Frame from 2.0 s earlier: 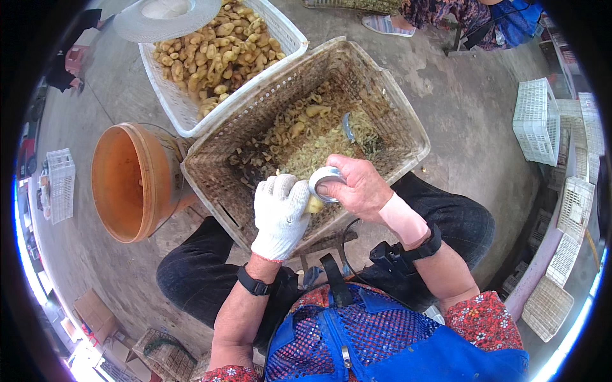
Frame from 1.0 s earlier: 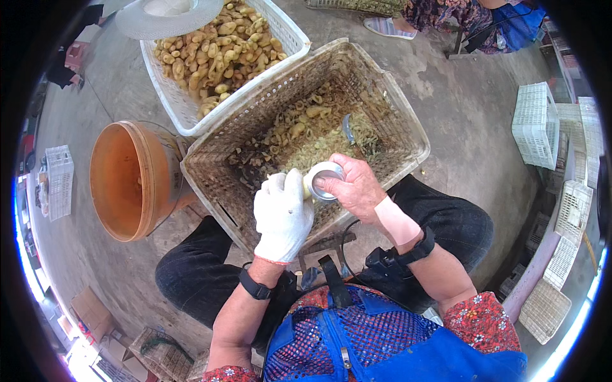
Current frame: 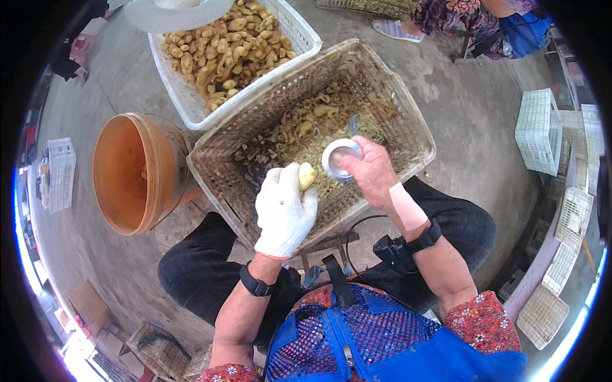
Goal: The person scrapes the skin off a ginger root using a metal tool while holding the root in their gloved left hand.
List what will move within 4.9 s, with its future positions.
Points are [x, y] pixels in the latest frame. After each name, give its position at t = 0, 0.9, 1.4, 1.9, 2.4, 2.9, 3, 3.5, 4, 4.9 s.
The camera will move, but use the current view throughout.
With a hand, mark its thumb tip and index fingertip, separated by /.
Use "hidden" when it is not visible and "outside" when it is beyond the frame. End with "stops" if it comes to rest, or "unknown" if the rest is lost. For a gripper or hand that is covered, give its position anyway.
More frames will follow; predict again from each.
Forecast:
round metal scraper: [341, 159] [322, 183] [322, 181] [340, 159] [336, 167] [350, 152] [346, 154] [325, 181] [320, 183] [346, 146]
long pale ginger root: [306, 177] [311, 197] [308, 194] [305, 189] [310, 194] [310, 191] [309, 188] [308, 194] [308, 199] [299, 192]
left hand: [306, 186]/[301, 170] [318, 197]/[310, 190] [311, 200]/[304, 194] [321, 204]/[321, 194] [323, 209]/[324, 198] [323, 208]/[322, 193] [322, 206]/[319, 190] [324, 203]/[321, 192] [325, 207]/[324, 201] [307, 203]/[309, 186]
right hand: [335, 156]/[335, 153] [321, 178]/[327, 175] [317, 180]/[324, 176] [333, 162]/[337, 159] [329, 168]/[334, 164] [346, 149]/[351, 147] [340, 151]/[345, 150] [321, 180]/[328, 178] [316, 179]/[320, 176] [337, 148]/[344, 147]

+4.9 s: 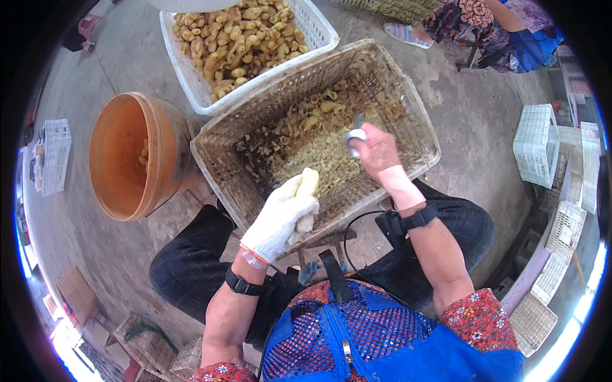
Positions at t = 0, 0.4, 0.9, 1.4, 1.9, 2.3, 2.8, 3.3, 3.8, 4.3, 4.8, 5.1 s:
round metal scraper: [355, 143] [340, 161] [344, 160] [335, 186] [335, 170] [328, 171] [340, 149] [409, 127] [426, 139] [418, 139] [380, 135] [335, 170]
long pale ginger root: [307, 185] [290, 183] [300, 172] [281, 169] [300, 176] [300, 176] [308, 187] [110, 164] hidden hidden hidden hidden
knobby yellow ginger root: hidden hidden hidden hidden hidden hidden hidden hidden hidden [302, 132] [325, 130] [311, 166]
left hand: [316, 197]/[316, 180] [282, 174]/[299, 161] [301, 187]/[298, 160] [283, 174]/[275, 152] [292, 171]/[290, 166] [281, 164]/[311, 181] [289, 174]/[312, 197] [116, 164]/[142, 139] [308, 133]/[301, 127] [300, 122]/[302, 125] [312, 112]/[339, 126] [301, 147]/[322, 164]
right hand: [345, 144]/[352, 144] [338, 159]/[344, 152] [337, 156]/[336, 152] [328, 181]/[321, 176] [332, 160]/[326, 156] [330, 159]/[324, 154] [341, 147]/[342, 144] [408, 115]/[403, 113] [426, 132]/[425, 127] [419, 132]/[419, 131] [369, 140]/[373, 126] [326, 173]/[327, 158]

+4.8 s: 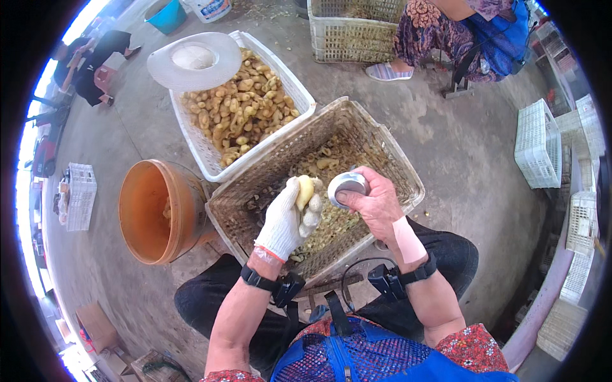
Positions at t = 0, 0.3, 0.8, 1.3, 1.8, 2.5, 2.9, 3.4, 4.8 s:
round metal scraper: [347, 190] [313, 224] [317, 213] [318, 211] [321, 203] [309, 219] [310, 221] [322, 209] [321, 216]
knobby yellow ginger root: [305, 191] [297, 222] [300, 228] [299, 228] [298, 223] [298, 234] [299, 236] [299, 227] [305, 233]
left hand: [292, 178]/[317, 186] [287, 207]/[306, 219] [289, 212]/[303, 221] [288, 212]/[308, 224] [285, 208]/[305, 212] [286, 211]/[308, 220] [285, 212]/[310, 222] [284, 211]/[307, 219] [296, 217]/[312, 227]
right hand: [337, 196]/[341, 183] [305, 227]/[306, 215] [313, 207]/[314, 204] [312, 207]/[314, 204] [310, 208]/[311, 200] [307, 215]/[306, 211] [305, 218]/[307, 213] [312, 209]/[316, 208] [316, 214]/[318, 210]

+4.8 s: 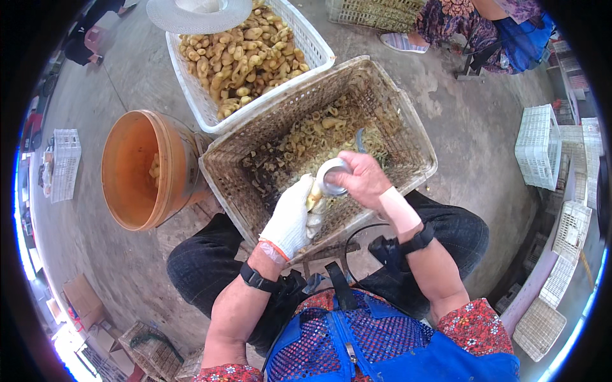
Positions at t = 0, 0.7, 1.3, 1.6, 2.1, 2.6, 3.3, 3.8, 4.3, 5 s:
round metal scraper: [335, 177] [338, 175] [364, 151] [353, 159] [340, 174] [362, 153] [342, 170] [331, 173] [346, 154] [337, 168]
knobby yellow ginger root: [315, 195] [319, 195] [314, 194] [312, 191] [320, 194] [317, 189] [318, 189] [313, 167] [321, 177] [317, 188]
left hand: [306, 176]/[323, 188] [308, 178]/[322, 189] [304, 176]/[326, 190] [301, 173]/[326, 185] [310, 177]/[324, 196] [313, 181]/[325, 185] [320, 195]/[321, 174] [314, 176]/[309, 151] [317, 173]/[322, 165] [306, 173]/[321, 180]
right hand: [329, 173]/[331, 170] [334, 172]/[336, 170] [353, 154]/[357, 152] [345, 161]/[345, 157] [336, 167]/[336, 166] [352, 148]/[351, 147] [336, 168]/[332, 162] [330, 165]/[320, 160] [338, 152]/[337, 142] [335, 163]/[333, 157]

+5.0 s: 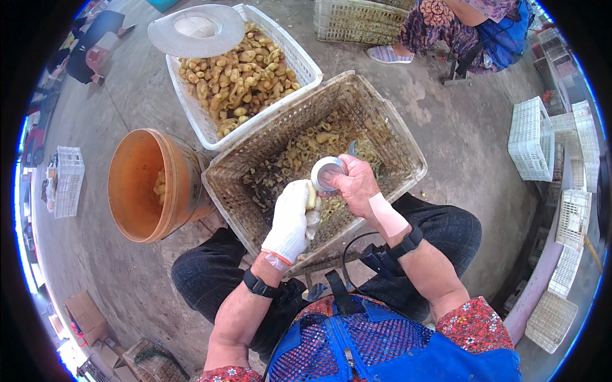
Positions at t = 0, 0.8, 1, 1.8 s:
round metal scraper: [329, 176] [352, 153] [321, 179] [323, 182]
right hand: [326, 172]/[325, 166] [343, 157]/[342, 150] [317, 182]/[318, 174] [322, 179]/[323, 175]

